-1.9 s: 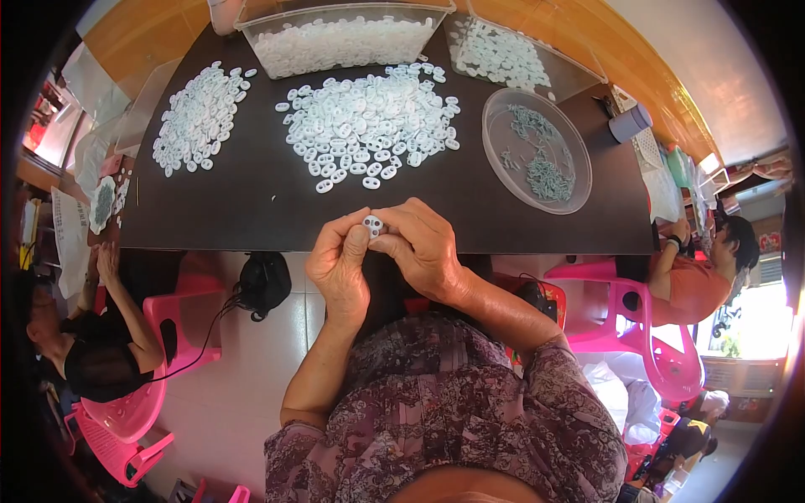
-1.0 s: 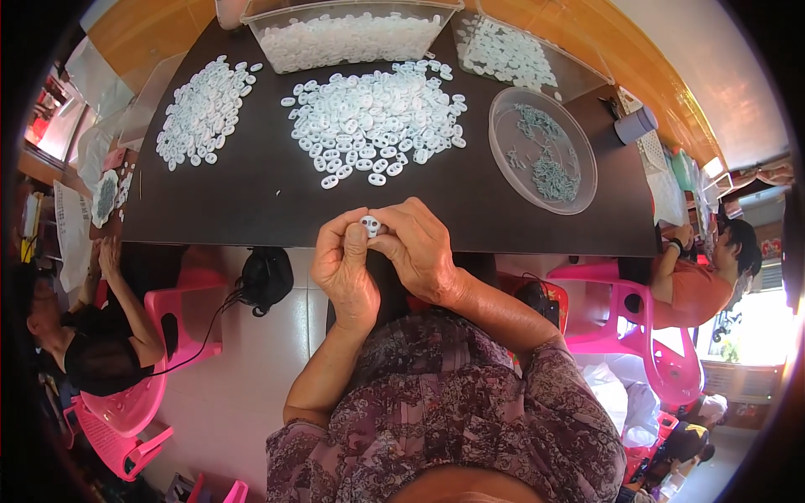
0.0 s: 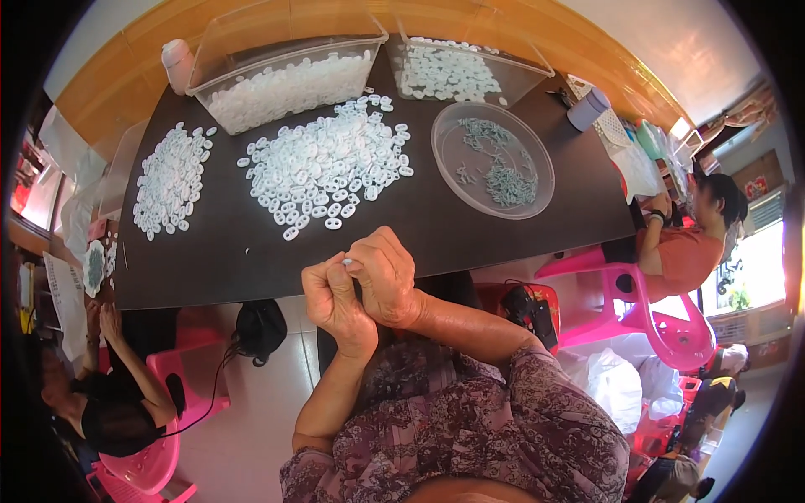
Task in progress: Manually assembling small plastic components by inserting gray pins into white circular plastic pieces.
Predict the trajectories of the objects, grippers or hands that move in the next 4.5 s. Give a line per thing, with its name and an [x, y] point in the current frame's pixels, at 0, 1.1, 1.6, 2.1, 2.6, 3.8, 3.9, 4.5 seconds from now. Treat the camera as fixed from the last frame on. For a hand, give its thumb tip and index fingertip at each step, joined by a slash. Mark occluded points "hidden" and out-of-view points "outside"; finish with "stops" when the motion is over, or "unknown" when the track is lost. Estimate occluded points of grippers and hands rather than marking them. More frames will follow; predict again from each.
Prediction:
left hand: [334, 269]/[342, 262] [355, 210]/[360, 196] [372, 211]/[373, 208] [379, 235]/[384, 222] [373, 233]/[376, 220] [374, 247]/[369, 244] [373, 245]/[371, 241] [380, 246]/[378, 239]
right hand: [348, 264]/[355, 257] [461, 34]/[464, 25] [465, 156]/[464, 152] [462, 164]/[460, 163] [463, 168]/[462, 166] [478, 174]/[479, 173] [478, 174]/[479, 173] [412, 237]/[407, 230]

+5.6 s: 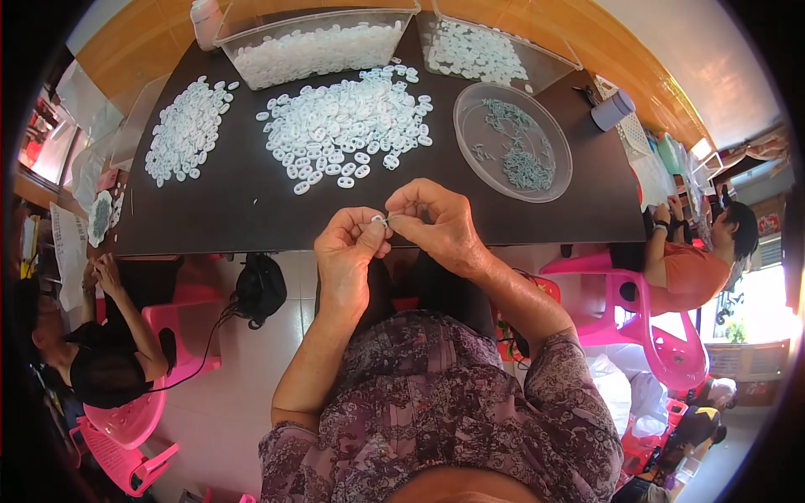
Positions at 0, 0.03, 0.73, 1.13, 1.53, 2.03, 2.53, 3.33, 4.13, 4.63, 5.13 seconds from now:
white oval plastic piece: [379, 220] [378, 220] [367, 224] [367, 225] [361, 225] [363, 225] [357, 222] [347, 218] [348, 217] [360, 217] [359, 216]
small gray pin: [387, 219] [387, 219] [375, 223] [375, 222] [369, 223] [367, 225] [363, 222] [355, 213] [356, 213] [370, 212] [367, 214]
white oval two-hole plastic piece: [362, 171] [362, 171] [362, 171] [362, 171] [362, 171] [362, 171] [362, 171] [362, 171] [379, 189] [380, 198] [375, 204]
left hand: [381, 219]/[381, 219] [381, 219]/[381, 219] [370, 223]/[371, 223] [371, 224]/[372, 224] [366, 227]/[367, 224] [363, 227]/[364, 226] [356, 222]/[358, 216] [345, 217]/[349, 213] [346, 216]/[349, 211] [361, 216]/[362, 212] [361, 218]/[359, 207]
right hand: [395, 221]/[392, 209] [395, 222]/[392, 209] [383, 226]/[382, 214] [384, 225]/[382, 211] [378, 225]/[376, 214] [375, 221]/[375, 219] [373, 219]/[372, 216] [382, 175]/[377, 165] [383, 190]/[381, 183] [383, 204]/[378, 193] [383, 207]/[370, 194]

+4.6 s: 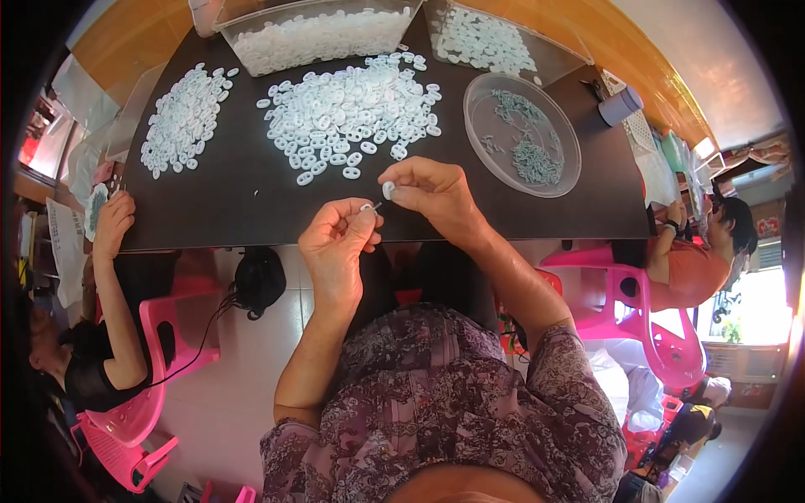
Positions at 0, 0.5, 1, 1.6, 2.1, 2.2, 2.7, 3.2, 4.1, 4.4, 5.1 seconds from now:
white oval plastic piece: [367, 210] [366, 209] [362, 213] [363, 214] [367, 213] [369, 215] [374, 217] [373, 226] stops
white oval two-hole plastic piece: [389, 190] [383, 197] [376, 201] [369, 209] [371, 208] [371, 207] [376, 209] [373, 217] [368, 222] [369, 221] [374, 224]
left hand: [368, 209]/[370, 205] [369, 211]/[366, 199] [367, 214]/[365, 205] [368, 212]/[362, 198] [363, 208]/[367, 199] [359, 204]/[364, 196] [366, 211]/[366, 199] [364, 220]/[364, 203] [353, 227]/[353, 208] [368, 228]/[359, 206] [377, 238]/[371, 213]
right hand: [391, 196]/[386, 184] [391, 199]/[378, 186] [387, 204]/[373, 192] [380, 211]/[373, 201] [381, 213]/[376, 201] [377, 221]/[372, 201] [383, 223]/[378, 201] [378, 231]/[376, 207] [377, 236]/[381, 214] [386, 225]/[379, 211] [387, 223]/[382, 219]

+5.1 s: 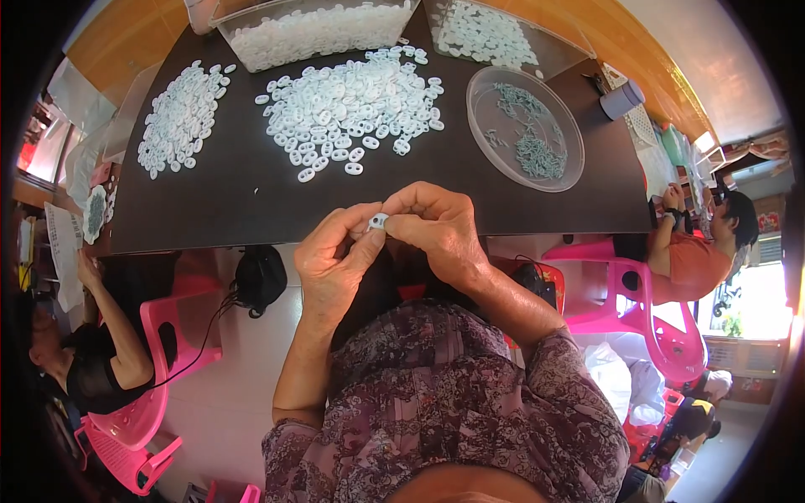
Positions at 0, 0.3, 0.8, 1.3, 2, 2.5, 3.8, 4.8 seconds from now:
white oval plastic piece: [377, 224] [377, 223] [376, 228] [370, 230] [368, 234] [366, 232] [360, 235] [356, 239]
white oval two-hole plastic piece: [379, 220] [377, 219] [373, 219] [369, 220] [367, 225] [365, 224] [358, 229] [356, 235]
left hand: [381, 234]/[375, 209] [381, 232]/[375, 203] [377, 235]/[371, 204] [365, 232]/[363, 208] [358, 236]/[356, 213] [350, 232]/[354, 218] [352, 240]/[351, 216] [346, 246]/[343, 224]
right hand: [391, 219]/[387, 215] [393, 219]/[385, 215] [388, 220]/[380, 216] [379, 235]/[370, 218] [370, 242]/[373, 211] [371, 238]/[376, 213] [368, 239]/[367, 214] [361, 246]/[365, 223]

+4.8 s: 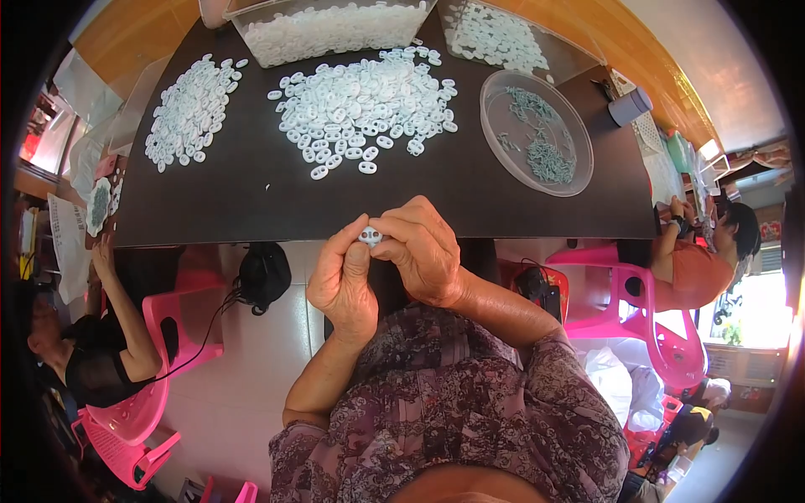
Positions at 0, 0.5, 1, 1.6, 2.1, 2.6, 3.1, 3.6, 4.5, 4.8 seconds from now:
white oval plastic piece: [370, 238] [371, 242] [369, 246] [367, 237] [369, 252] [369, 243] [424, 167] hidden hidden hidden
white oval two-hole plastic piece: [370, 234] [370, 238] [369, 243] [366, 233] [369, 250] [369, 241] [423, 164] hidden hidden hidden
left hand: [359, 244]/[357, 222] [360, 247]/[359, 226] [362, 257]/[358, 231] [353, 243]/[356, 221] [356, 261]/[358, 238] [354, 253]/[357, 231] [373, 219]/[370, 194] [405, 166]/[420, 148] [413, 166]/[418, 160] [413, 162]/[422, 155]
right hand: [375, 246]/[380, 222] [372, 249]/[379, 224] [370, 251]/[377, 228] [368, 238]/[373, 218] [364, 262]/[373, 232] [363, 250]/[374, 228] [434, 168]/[432, 158] [534, 15]/[536, 8] [500, 126]/[500, 121] [509, 130]/[509, 126]

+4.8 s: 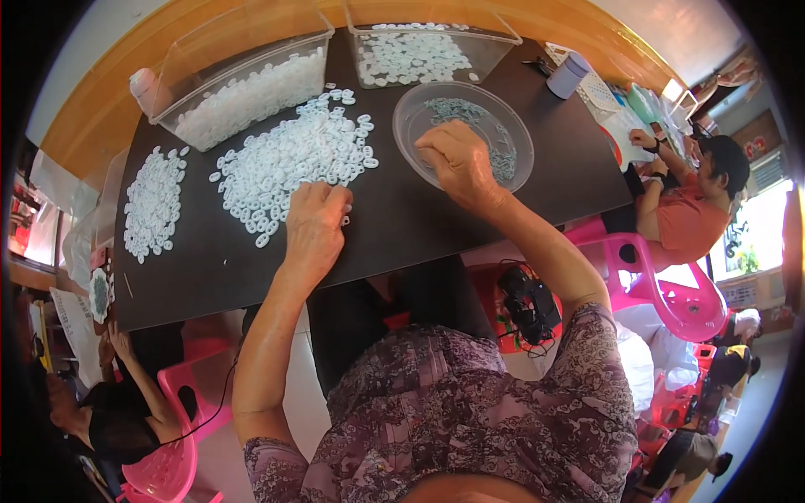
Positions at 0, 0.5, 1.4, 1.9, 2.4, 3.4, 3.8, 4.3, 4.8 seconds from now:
white oval plastic piece: [345, 221] hidden hidden hidden hidden [343, 251] [338, 261] stops
small gray pin: hidden hidden hidden hidden hidden [370, 225] [346, 256] [342, 261] [339, 263]
left hand: [343, 208]/[348, 199] [341, 223]/[347, 214] [348, 234]/[346, 230] [351, 242]/[348, 242] [356, 248]/[352, 246] [343, 252]/[344, 247] [338, 259]/[341, 255] [336, 264]/[339, 262] [334, 266]/[336, 268]
right hand: [427, 149]/[425, 145] [436, 166]/[435, 163] [443, 158]/[443, 153] [446, 157]/[441, 150] [450, 163]/[447, 160] [382, 224]/[378, 214] [357, 253]/[353, 241] [352, 260]/[348, 249] [348, 261]/[347, 252]

